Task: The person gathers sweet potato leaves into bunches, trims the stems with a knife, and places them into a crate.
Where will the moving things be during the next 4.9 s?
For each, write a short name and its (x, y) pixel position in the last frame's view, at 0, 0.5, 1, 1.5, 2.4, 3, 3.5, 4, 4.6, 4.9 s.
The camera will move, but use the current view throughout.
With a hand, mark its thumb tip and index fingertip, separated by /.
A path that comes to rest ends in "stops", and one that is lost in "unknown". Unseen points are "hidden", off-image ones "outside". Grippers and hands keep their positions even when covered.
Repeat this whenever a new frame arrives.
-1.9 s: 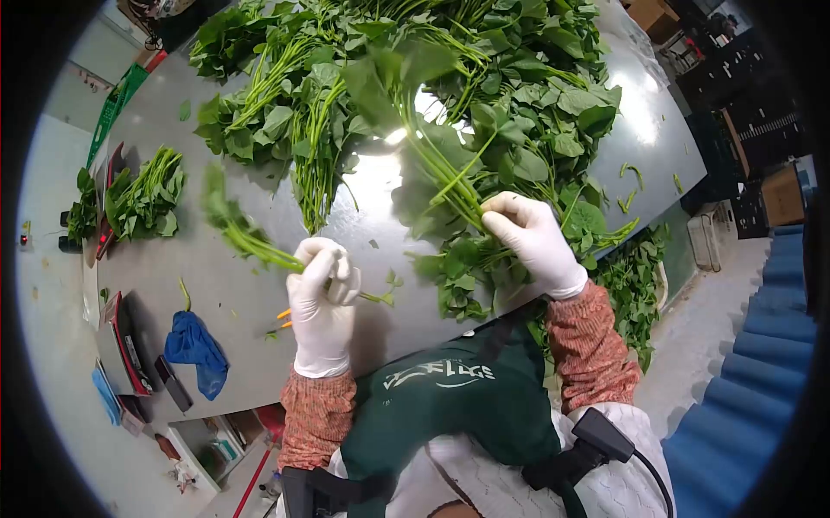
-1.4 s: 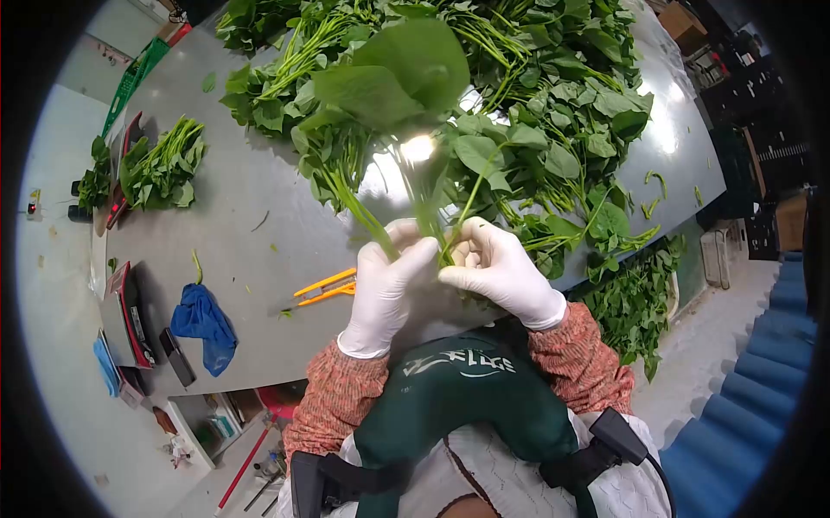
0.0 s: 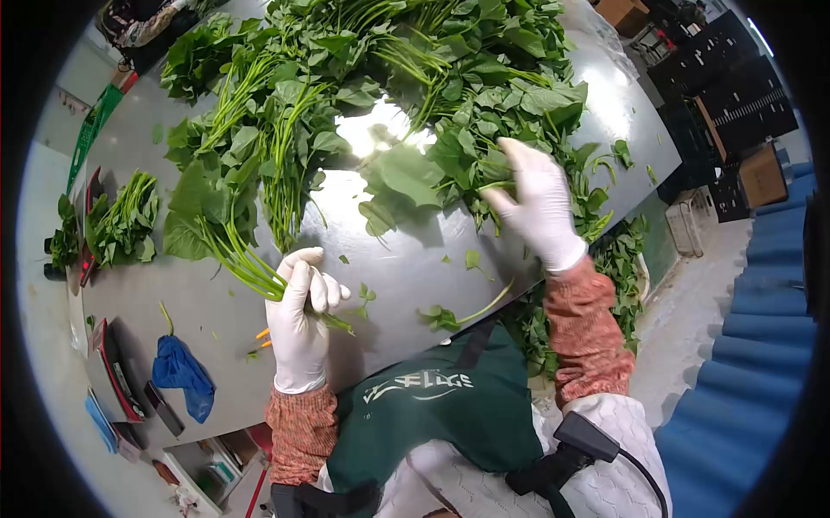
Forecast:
bunch of sweet potato leaves: (231, 243) (250, 226) (276, 219) (260, 226) (274, 217) (222, 235) (189, 263) (187, 273) (190, 254) (187, 253)
heap of loose leaves and stalks: (499, 175) (508, 166) (468, 192) (424, 212) (420, 220) (420, 220) (420, 220) (480, 205) (504, 191) (504, 191)
leafy sweet potato sprig: hidden hidden hidden hidden hidden hidden (361, 167) (361, 167) (404, 147) (383, 176)
left hand: (297, 261)/(318, 253) (308, 253)/(328, 247) (343, 255)/(359, 254) (328, 257)/(346, 256) (345, 244)/(346, 257) (306, 248)/(312, 259) (269, 263)/(275, 259) (265, 275)/(274, 265) (261, 274)/(273, 250) (258, 266)/(272, 247)
right hand: (503, 182)/(511, 143) (534, 170)/(527, 163) (524, 150)/(516, 163) (483, 228)/(486, 222) (490, 227)/(480, 235) (524, 212)/(488, 214) (467, 226)/(475, 214) (510, 222)/(502, 204) (356, 188)/(366, 178) (402, 228)/(415, 219)

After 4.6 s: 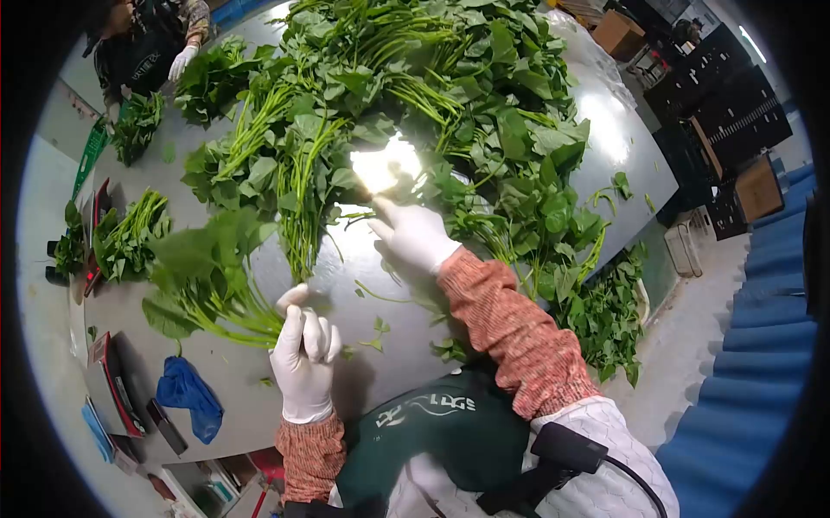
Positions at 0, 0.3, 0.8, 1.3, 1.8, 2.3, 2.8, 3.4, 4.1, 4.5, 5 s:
bunch of sweet potato leaves: (218, 285) (212, 282) (273, 263) (255, 276) (223, 281) (215, 288) (280, 269) (273, 286) (179, 297) (155, 323) (173, 319)
bundle of long leafy stems: (305, 194) (305, 194) (305, 194) (305, 194) (305, 194) (305, 194) (305, 194) (305, 194) (305, 194) (291, 178) (344, 233)
leafy sweet potato sprig: (421, 188) (405, 217) (366, 253) (298, 266) hidden hidden hidden hidden hidden hidden hidden
left hand: (289, 308)/(301, 286) (284, 299)/(298, 281) (355, 298)/(365, 291) (343, 292)/(335, 300) (297, 291)/(302, 296) (296, 304)/(296, 297) (365, 302)/(360, 288) (366, 311)/(371, 301) (244, 307)/(253, 299) (206, 330)/(212, 318) (229, 324)/(234, 311)
right hand: (374, 225)/(384, 216) (420, 266)/(432, 257) (398, 293)/(389, 296) (427, 306)/(424, 296) (413, 291)/(417, 294) (408, 166)/(412, 168) (383, 317)/(380, 299) (394, 322)/(394, 313) (380, 250)/(382, 226) (288, 224)/(322, 209) (398, 238)/(411, 205)

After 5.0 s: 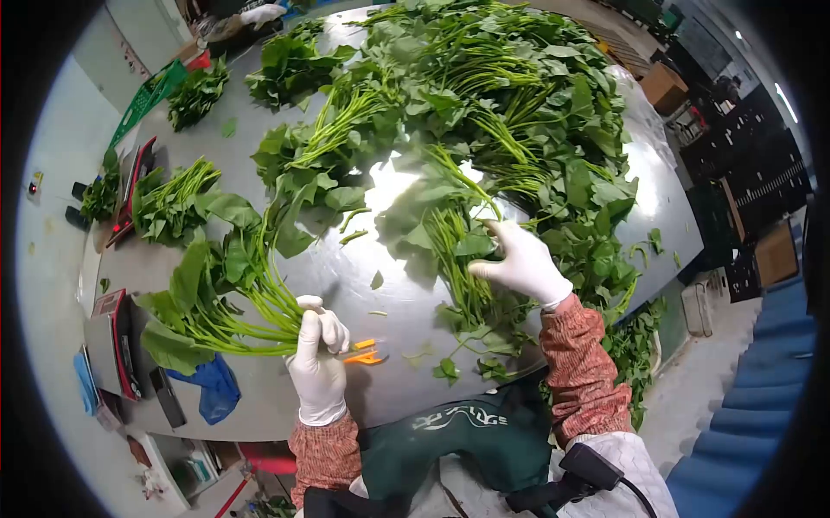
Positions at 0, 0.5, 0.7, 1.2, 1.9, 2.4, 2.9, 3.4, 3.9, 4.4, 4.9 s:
bunch of sweet potato leaves: (240, 295) (232, 307) (265, 285) (263, 284) (317, 298) (188, 374) (334, 276) (313, 281) (339, 285) (301, 284) (320, 275)
bundle of long leafy stems: (454, 246) (474, 260) stops
leafy sweet potato sprig: (447, 166) (450, 139) (458, 140) (303, 239) (340, 259) hidden hidden hidden hidden hidden hidden
left hand: (305, 312)/(312, 300) (319, 322)/(325, 307) (366, 298)/(377, 286) (353, 291)/(361, 289) (382, 323)/(407, 293) (307, 350)/(310, 304) (412, 318)/(416, 307) (376, 303)/(376, 323) (403, 318)/(411, 312) (372, 304)/(368, 285) (384, 309)/(385, 296)
right hand: (474, 260)/(488, 232) (486, 191)/(486, 175) (485, 239)/(490, 218) (462, 310)/(465, 305) (418, 344)/(426, 340) (455, 308)/(476, 307) (452, 341)/(473, 335) (535, 292)/(522, 296) (434, 352)/(436, 346) (478, 306)/(495, 298) (544, 269)/(537, 265)

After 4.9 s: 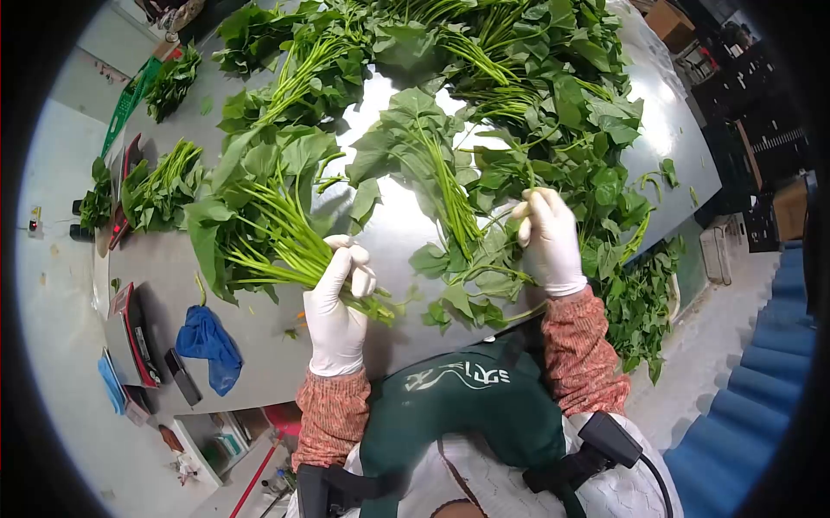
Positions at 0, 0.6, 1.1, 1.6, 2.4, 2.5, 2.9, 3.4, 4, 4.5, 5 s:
bunch of sweet potato leaves: (270, 227) (271, 232) (303, 220) (183, 252) (249, 226) (251, 230) (249, 223) (274, 225) (299, 221) (326, 223) (333, 230)
bundle of long leafy stems: (431, 168) (410, 160) (422, 182) (422, 182) (433, 144) (431, 145) (427, 163) (339, 258) (327, 254) (351, 247) (354, 253)
left hand: (341, 255)/(342, 240) (353, 258)/(353, 245) (384, 262)/(383, 250) (281, 263)/(279, 254) (317, 251)/(318, 262) (321, 253)/(322, 263) (329, 249)/(331, 266) (352, 263)/(356, 271) (335, 270)/(341, 278) (364, 274)/(387, 274) (357, 288)/(367, 301)
right hand: (533, 197)/(526, 194) (444, 253)/(458, 245) (422, 284)/(428, 279) (493, 259)/(500, 248) (478, 220)/(475, 215) (472, 223)/(469, 216) (462, 256)/(462, 248) (433, 309)/(422, 299) (403, 281)/(389, 272) (383, 266)/(385, 261) (384, 274)/(386, 263)

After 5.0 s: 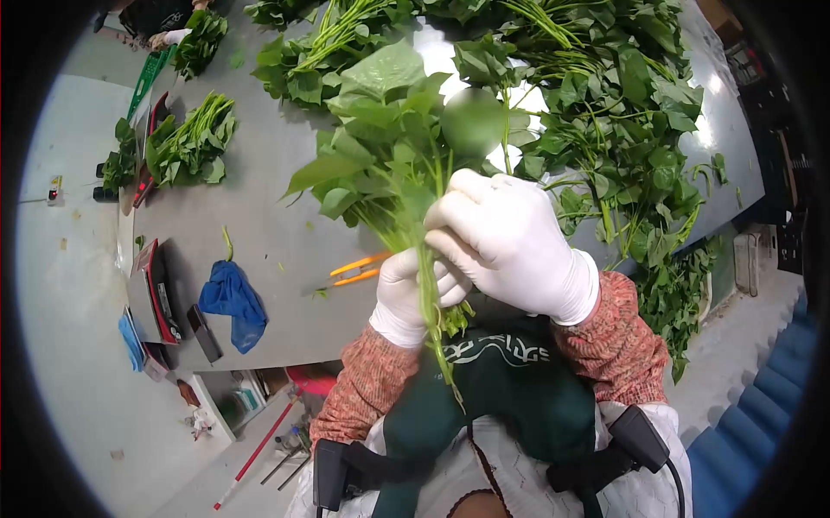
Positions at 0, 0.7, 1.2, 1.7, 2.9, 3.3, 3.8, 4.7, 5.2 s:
bunch of sweet potato leaves: (383, 181) (327, 184) (313, 183) (334, 183) (308, 222) (247, 198) (293, 192) (326, 201) (312, 182)
bundle of long leafy stems: (418, 207) (382, 228) (366, 229) (413, 213) (371, 117) hidden hidden hidden hidden
leafy sweet potato sprig: (499, 97) (499, 97) (499, 97) (499, 97) (499, 97) (499, 97) (479, 93) (383, 104) (332, 161)
left hand: (406, 249)/(416, 265) (395, 247)/(404, 252) (375, 230)/(392, 245) (404, 240)/(416, 253) (337, 246)/(373, 215) (345, 224)/(348, 214) (361, 208)/(365, 219) (413, 224)/(415, 223) (407, 232)/(411, 253)
right hand: (440, 235)/(446, 223) (437, 311)/(459, 319) (456, 300)/(481, 305) (449, 315)/(483, 316) (435, 261)/(437, 252) (479, 176)/(499, 173) (497, 188)/(497, 185) (472, 216)/(477, 205) (453, 235)/(454, 237)

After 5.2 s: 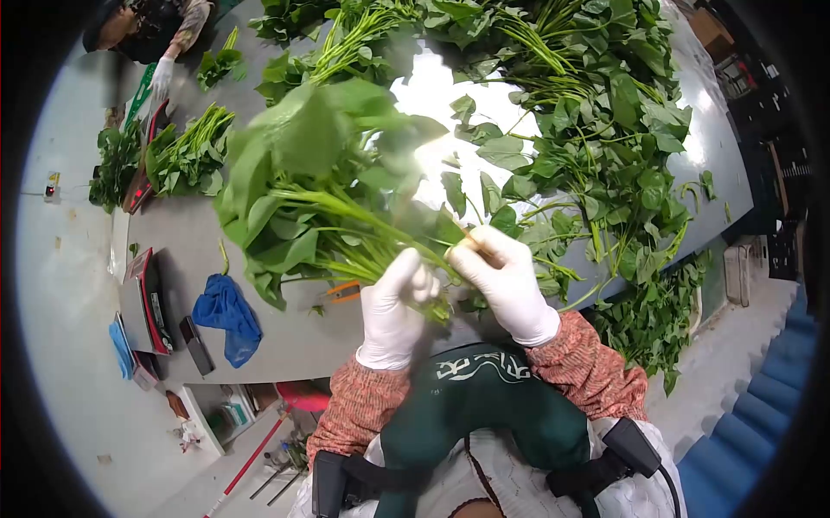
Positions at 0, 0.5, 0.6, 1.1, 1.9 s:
bunch of sweet potato leaves: (318, 201) (209, 232) (200, 240) (217, 228) (236, 218)
heap of loose leaves and stalks: (600, 214) (600, 214) (600, 214) (592, 220) (635, 326)
left hand: (408, 253)/(411, 272) (289, 253)/(298, 237) (281, 265)/(292, 248) (283, 261)/(292, 257) (311, 255)/(314, 244)
right hand: (452, 255)/(452, 258) (455, 241)/(470, 216) (409, 244)/(411, 207) (423, 274)/(406, 207) (656, 326)/(674, 322)

